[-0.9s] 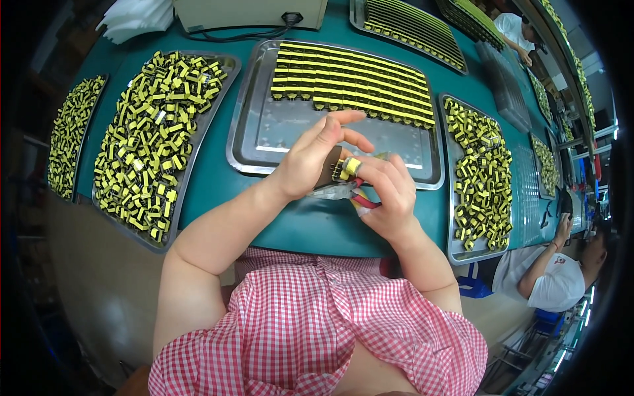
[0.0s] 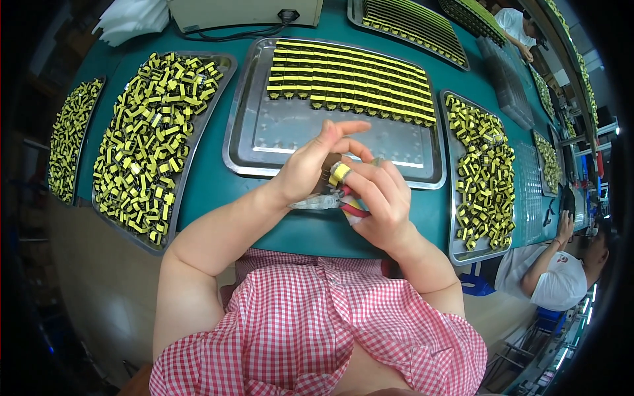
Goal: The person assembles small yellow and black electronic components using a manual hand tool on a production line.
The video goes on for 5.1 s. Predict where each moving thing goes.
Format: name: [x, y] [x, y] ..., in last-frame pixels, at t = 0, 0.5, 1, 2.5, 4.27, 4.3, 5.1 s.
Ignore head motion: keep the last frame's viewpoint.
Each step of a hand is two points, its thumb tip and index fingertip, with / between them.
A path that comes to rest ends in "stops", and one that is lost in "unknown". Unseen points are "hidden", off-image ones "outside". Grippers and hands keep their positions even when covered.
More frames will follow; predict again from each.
red-handled pliers: [338, 201] [331, 185] [396, 123] [383, 127] [403, 122] [400, 123] [388, 128]
dark square plate: [326, 172] [323, 160] [366, 140] [355, 147] [316, 138] [317, 140] [321, 147]
small yellow and black component: [339, 174] [334, 165] hidden hidden [373, 136] [370, 137] [359, 144]
left hand: [325, 118]/[366, 129] [309, 110]/[350, 128] [355, 142]/[362, 122] [352, 155]/[354, 132] [337, 128]/[345, 125] [343, 137]/[349, 131] [354, 158]/[357, 134]
right hand: [346, 192]/[347, 173] [344, 184]/[343, 165] [387, 139]/[365, 134] [380, 143]/[358, 138] [390, 139]/[377, 129] [390, 137]/[372, 130] [383, 146]/[360, 138]

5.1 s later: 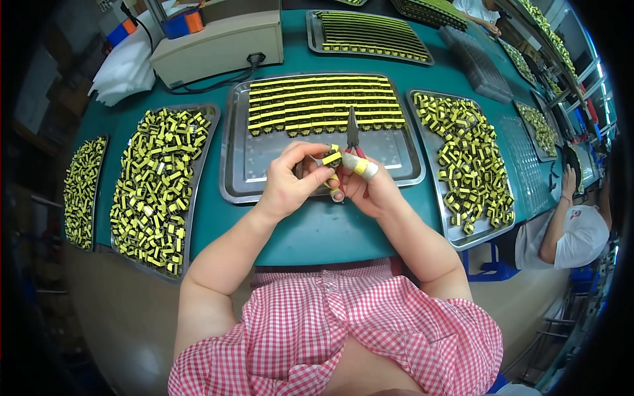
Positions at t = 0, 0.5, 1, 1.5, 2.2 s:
red-handled pliers: [353, 139] [359, 132] [367, 131] stops
dark square plate: [299, 168] [261, 140] [255, 135] hidden hidden
small yellow and black component: [331, 158] [286, 127] [275, 124] [271, 135] [272, 133]
left hand: [329, 172]/[327, 151] [280, 131]/[279, 123] [275, 128]/[273, 117] [276, 137]/[270, 128] [273, 137]/[268, 130]
right hand: [350, 155]/[331, 154] [352, 145]/[339, 144] [360, 144]/[344, 139] [357, 143]/[344, 137] [353, 145]/[343, 139]

